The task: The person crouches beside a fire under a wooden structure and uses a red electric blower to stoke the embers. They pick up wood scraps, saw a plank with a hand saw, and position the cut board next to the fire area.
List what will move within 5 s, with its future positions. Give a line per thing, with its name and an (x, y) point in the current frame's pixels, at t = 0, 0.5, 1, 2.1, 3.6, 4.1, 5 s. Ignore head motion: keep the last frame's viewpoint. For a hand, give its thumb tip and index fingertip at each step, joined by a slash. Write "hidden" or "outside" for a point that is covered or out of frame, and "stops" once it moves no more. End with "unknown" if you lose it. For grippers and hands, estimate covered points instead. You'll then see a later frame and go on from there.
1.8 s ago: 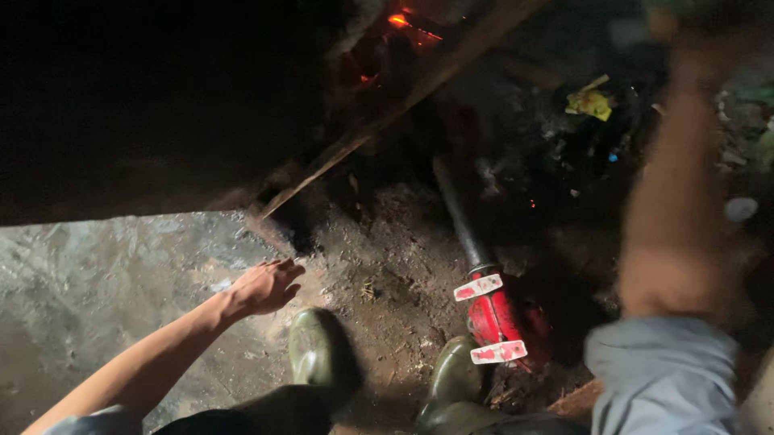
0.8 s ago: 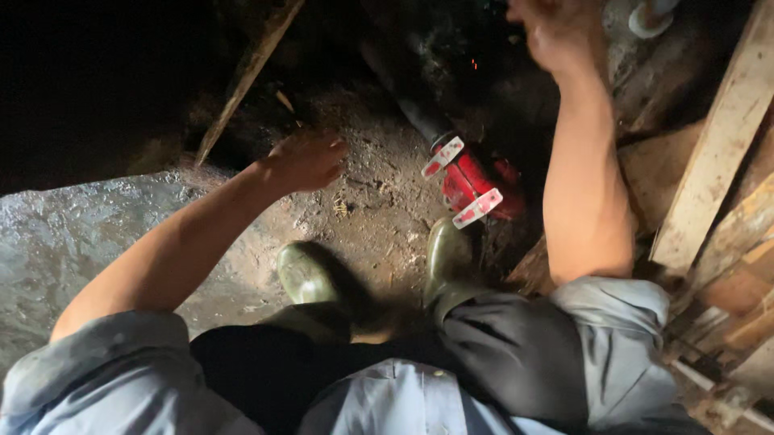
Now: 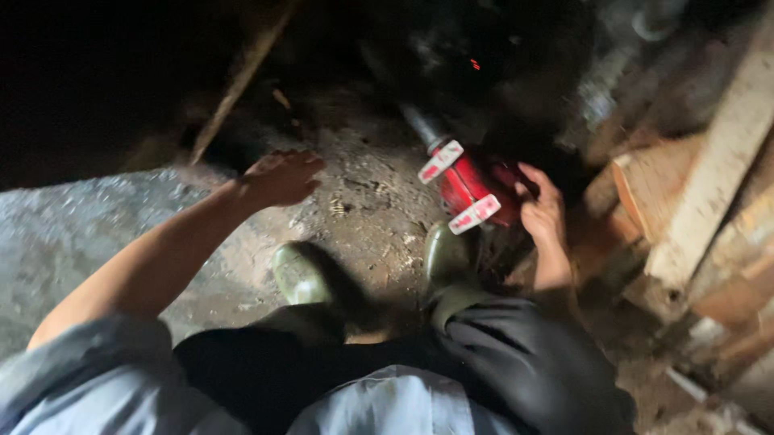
right hand: (521, 184)/(522, 166) (524, 178)/(523, 166) (527, 178)/(525, 167) (529, 178)/(528, 167) (529, 177)/(526, 166) (529, 179)/(526, 167) (526, 151)/(524, 145)

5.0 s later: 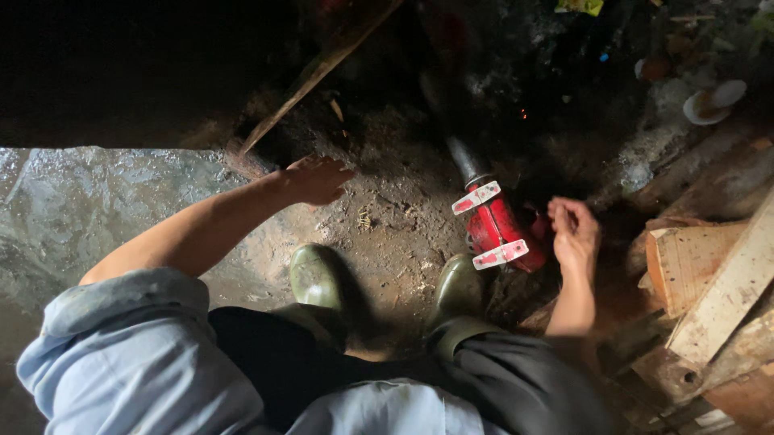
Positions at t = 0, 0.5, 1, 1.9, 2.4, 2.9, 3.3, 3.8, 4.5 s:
left hand: (343, 193)/(353, 172) (362, 160)/(363, 152) (339, 176)/(352, 155) (338, 170)/(344, 154) (337, 169)/(338, 153) (334, 167)/(340, 152) (332, 170)/(347, 152) (329, 173)/(330, 162) (332, 174)/(334, 159)
right hand: (558, 205)/(557, 199) (471, 114)/(467, 96) (438, 134)/(440, 122) (458, 142)/(456, 128) (457, 141)/(464, 135) (457, 142)/(462, 135) (462, 148)/(467, 144) (455, 146)/(457, 137) (455, 146)/(459, 137)

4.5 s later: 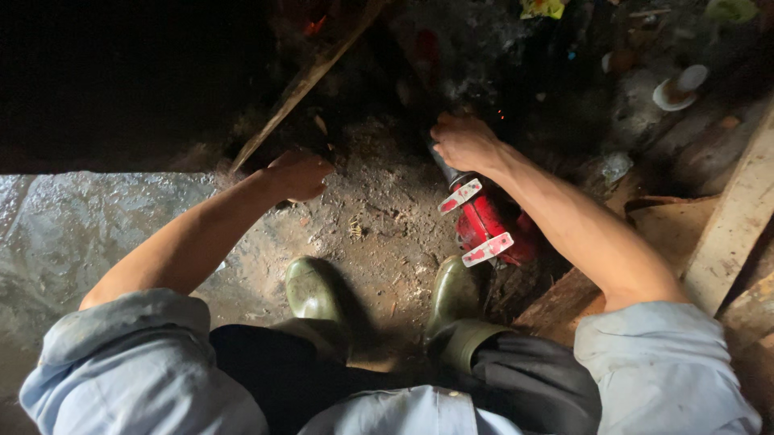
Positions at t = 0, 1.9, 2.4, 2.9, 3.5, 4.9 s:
wide pale wooden plank: hidden outside hidden hidden (739, 146) (485, 178)
left hand: (322, 187)/(324, 173) (351, 181)/(354, 167) (349, 175)/(350, 171) (357, 180)/(361, 170) (364, 178)/(372, 168) (392, 118)/(389, 103)
right hand: (439, 151)/(442, 142) outside unknown

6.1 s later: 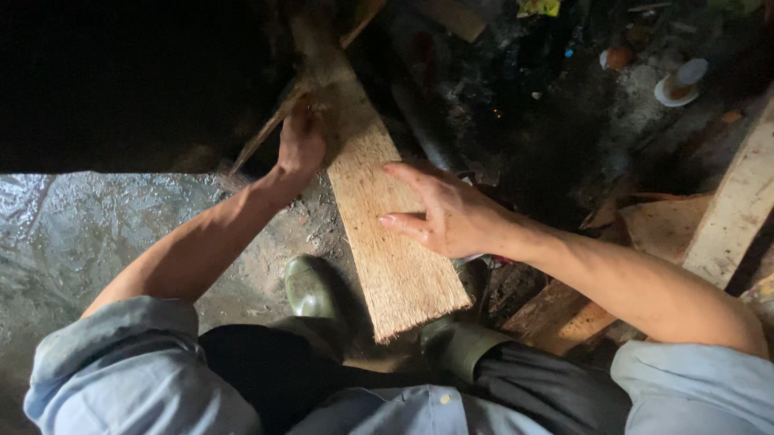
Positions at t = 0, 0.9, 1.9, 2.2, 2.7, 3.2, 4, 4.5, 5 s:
wide pale wooden plank: (369, 187) (401, 206) (348, 184) (348, 205) (339, 185) (337, 165) stops
short dark wooden stick: (450, 16) hidden hidden hidden outside outside outside outside outside
left hand: (316, 117)/(313, 94) (337, 127)/(333, 100) (306, 125)/(300, 100) (314, 136)/(302, 113) (316, 160)/(289, 123) (319, 156)/(297, 128) (319, 152)/(298, 122) stops
right hand: (383, 225)/(388, 165) (431, 242)/(418, 183) (357, 224)/(357, 172) (446, 106)/(457, 97) outside outside outside (494, 4)/(506, 10) (502, 7)/(510, 5)

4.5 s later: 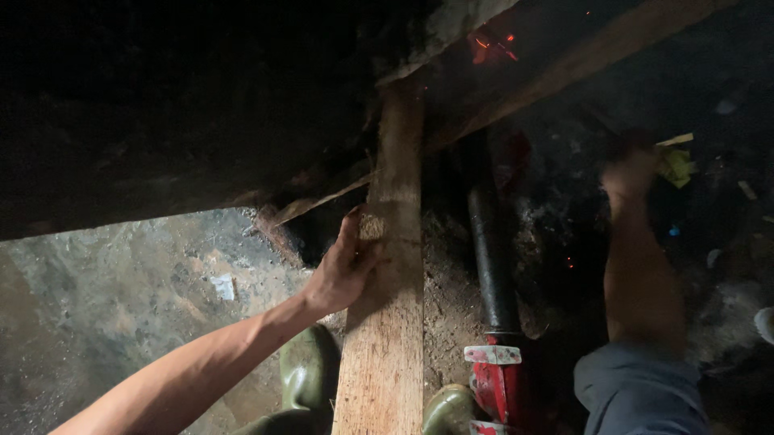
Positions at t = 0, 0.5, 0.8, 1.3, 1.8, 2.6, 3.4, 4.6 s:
wide pale wooden plank: (391, 272) (392, 272) (392, 274) (391, 273) (392, 275) (392, 278) (378, 320) (388, 304)
short dark wooden stick: (601, 120) (596, 122) (592, 123) (587, 125) (584, 118) (593, 130) (606, 114) (606, 114)
left hand: (375, 249)/(364, 205) (375, 245)/(364, 202) (378, 245)/(368, 204) (374, 243)/(365, 200) (375, 242)/(361, 197) (371, 231)/(354, 191) (399, 249)/(416, 213) (391, 267)/(401, 229)
right hand: (611, 132)/(621, 143) (618, 139)/(628, 140) (606, 134)/(611, 132) (597, 135)/(608, 133) (598, 142)/(606, 135) (597, 151)/(629, 123) (607, 247)/(619, 238) (612, 154)/(645, 137)

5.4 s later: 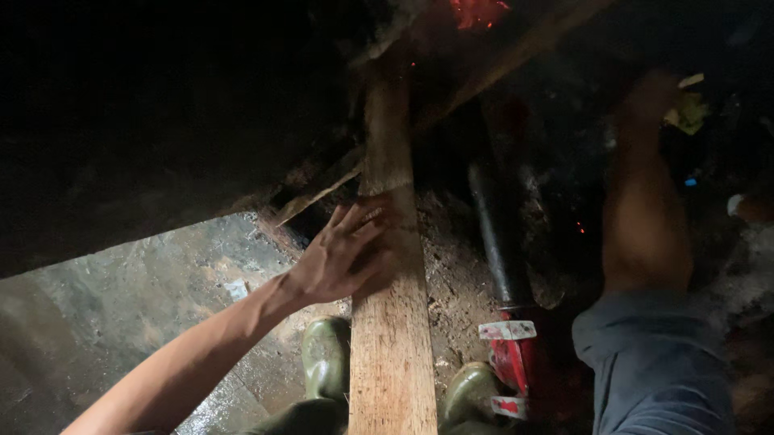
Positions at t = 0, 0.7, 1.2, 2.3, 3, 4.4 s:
wide pale wooden plank: (392, 266) (391, 260) (393, 261) (396, 309) stops
red electric blower with black nozzle: (514, 354) (514, 354) (514, 354) (526, 343) (519, 349) (565, 355)
left hand: (388, 257)/(396, 226) (388, 254)/(393, 229) (391, 251)/(397, 220) (521, 248)/(491, 241) (530, 253)/(495, 242) (576, 265)/(553, 250)
right hand: (611, 65)/(640, 60) (618, 62)/(642, 71) (616, 70)/(636, 71) (545, 429)/(515, 411) (539, 378)/(504, 363) (591, 396)/(565, 371)

